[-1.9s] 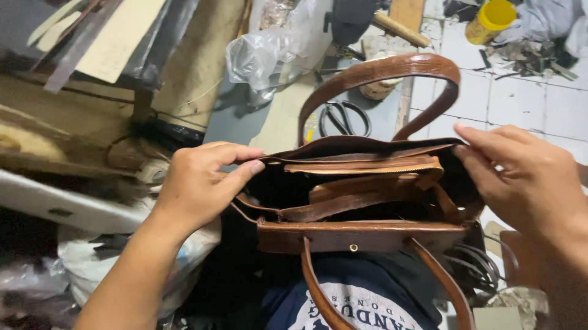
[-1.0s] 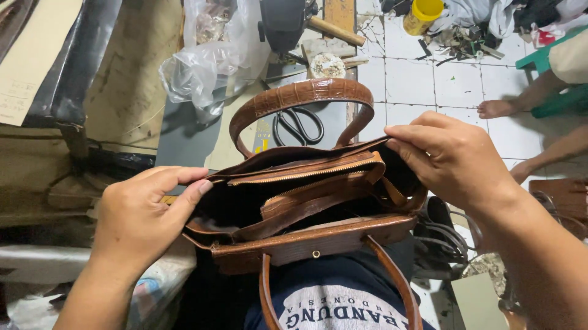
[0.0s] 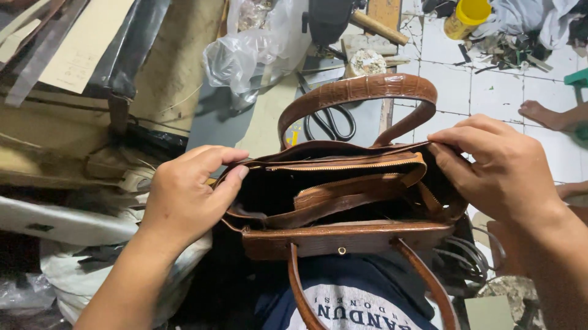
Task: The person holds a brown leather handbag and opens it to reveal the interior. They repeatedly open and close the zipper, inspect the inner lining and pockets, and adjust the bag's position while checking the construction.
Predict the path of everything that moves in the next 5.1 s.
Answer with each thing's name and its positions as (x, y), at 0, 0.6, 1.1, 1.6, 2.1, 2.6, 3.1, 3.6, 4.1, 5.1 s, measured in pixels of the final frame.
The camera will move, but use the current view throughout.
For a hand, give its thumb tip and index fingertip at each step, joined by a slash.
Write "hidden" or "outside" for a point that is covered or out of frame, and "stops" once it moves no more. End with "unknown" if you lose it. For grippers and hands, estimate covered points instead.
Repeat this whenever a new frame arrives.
left hand: (241, 169)/(246, 159) (257, 173)/(255, 157) (279, 173)/(278, 167) (291, 173)/(288, 169) (289, 168)/(277, 171) (289, 164)/(281, 164) (288, 163)/(278, 163) (288, 160)/(279, 160) (286, 161)/(281, 158) (303, 171)/(308, 173)
right hand: (435, 148)/(432, 139) (396, 176)/(385, 165) (398, 188)/(388, 179) (398, 190)/(390, 181) (433, 156)/(430, 138) (433, 156)/(429, 138) (432, 151)/(428, 139) (430, 151)/(423, 134) (431, 143)/(424, 140) (396, 182)/(399, 167)

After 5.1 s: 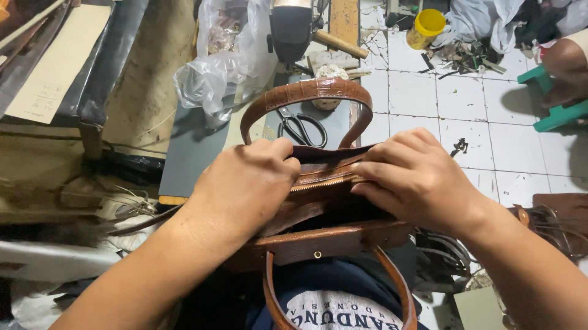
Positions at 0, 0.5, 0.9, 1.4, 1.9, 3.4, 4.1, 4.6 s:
left hand: (272, 181)/(277, 182) (271, 172)/(286, 177) (285, 170)/(291, 177) (286, 171)/(287, 176) (269, 174)/(283, 179) (289, 165)/(279, 169) (289, 165)/(286, 165) (288, 162)/(285, 164)
right hand: (354, 182)/(355, 168) (351, 180)/(348, 172) (353, 195)/(345, 179) (348, 222)/(343, 187) (379, 157)/(373, 139) (383, 138)/(376, 131) (355, 152)/(346, 147) (344, 147)/(334, 144)

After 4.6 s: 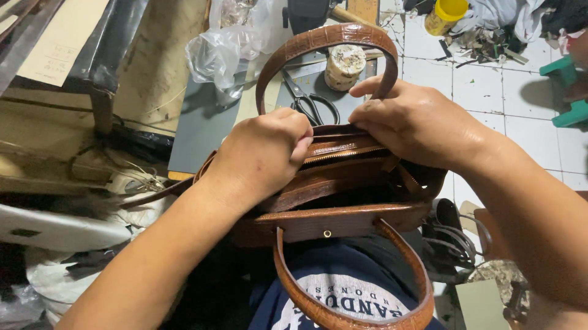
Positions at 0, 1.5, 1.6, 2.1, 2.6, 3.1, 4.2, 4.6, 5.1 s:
brown leather handbag: (325, 186) (334, 183) (333, 183) (331, 173) (326, 177) (324, 180) (332, 176) stops
right hand: (363, 124)/(353, 121) (426, 153)/(410, 138) (448, 91)/(454, 44) (375, 118)/(370, 108) (344, 122)/(340, 116) (338, 124)/(329, 117) (413, 112)/(411, 100) (398, 128)/(394, 111) (397, 124)/(397, 121)

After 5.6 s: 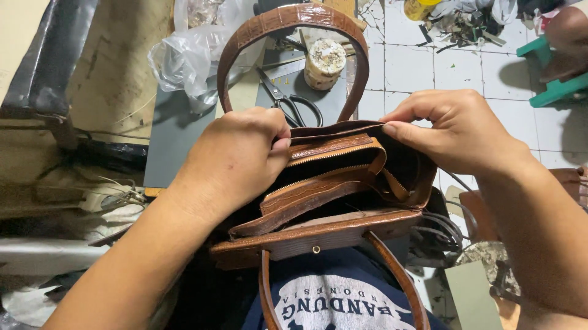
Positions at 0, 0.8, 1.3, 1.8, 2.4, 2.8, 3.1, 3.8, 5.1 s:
brown leather handbag: (316, 192) (314, 190) (309, 196) (304, 193) (303, 193) (307, 194) (307, 194) (307, 190) (317, 187)
left hand: (276, 146)/(276, 146) (280, 142)/(280, 141) (280, 144)/(284, 144) (270, 129)/(287, 120) (275, 134)/(287, 130) (280, 136)/(285, 133) (278, 131)/(283, 135) (273, 138)/(274, 138) (274, 136)/(271, 134)
right hand: (387, 126)/(385, 128) (373, 125)/(371, 121) (318, 138)/(316, 138) (307, 134)/(307, 134) (307, 136)/(307, 136) (307, 134)/(307, 134) (309, 132)/(309, 134) (356, 126)/(346, 115) (367, 120)/(366, 115)

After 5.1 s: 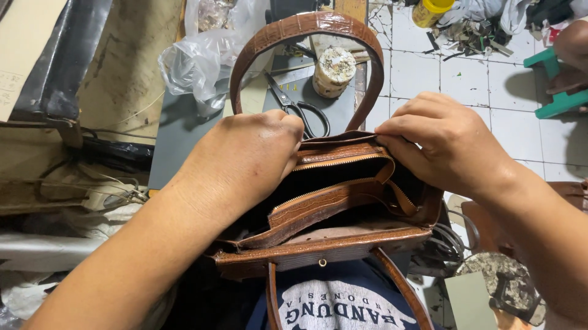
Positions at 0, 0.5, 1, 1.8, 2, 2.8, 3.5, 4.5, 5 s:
brown leather handbag: (325, 202) (323, 202) (325, 203) (324, 205) (322, 206) (319, 204) (317, 204) (311, 204) (302, 205)
left hand: (283, 148)/(280, 145) (285, 149)/(279, 148) (287, 150)/(277, 147) (287, 150)/(280, 147) (287, 147)/(279, 146) (284, 143)/(277, 144) (285, 141)/(278, 143) (208, 184)/(214, 150) (204, 180)/(214, 167)
right hand: (378, 136)/(378, 131) (365, 139)/(366, 130) (364, 142)/(363, 137) (353, 139)/(356, 140) (358, 136)/(357, 137) (343, 140)/(346, 139) (338, 138)/(339, 137) (322, 150)/(317, 140) (317, 144)/(317, 142)

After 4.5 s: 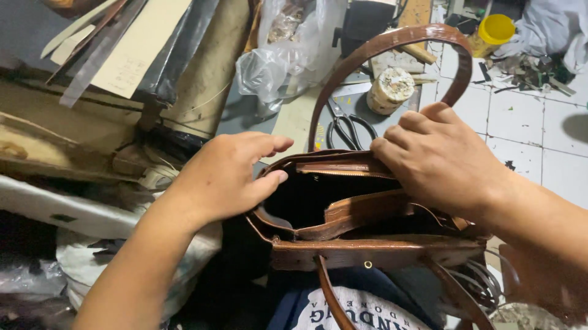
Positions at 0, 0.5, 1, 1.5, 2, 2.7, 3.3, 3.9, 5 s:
left hand: (282, 174)/(290, 145) (277, 170)/(286, 161) (288, 168)/(299, 163) (321, 161)/(315, 160) (316, 164)/(318, 155) (314, 169)/(313, 166) (311, 162)/(309, 162) (314, 164)/(312, 159) (316, 167)/(316, 158)
right hand: (387, 159)/(382, 149) (384, 153)/(384, 151) (370, 164)/(365, 146) (371, 161)/(368, 153) (364, 161)/(359, 149) (346, 151)/(345, 150) (343, 152)/(358, 155) (356, 156)/(378, 161) (344, 157)/(364, 164)

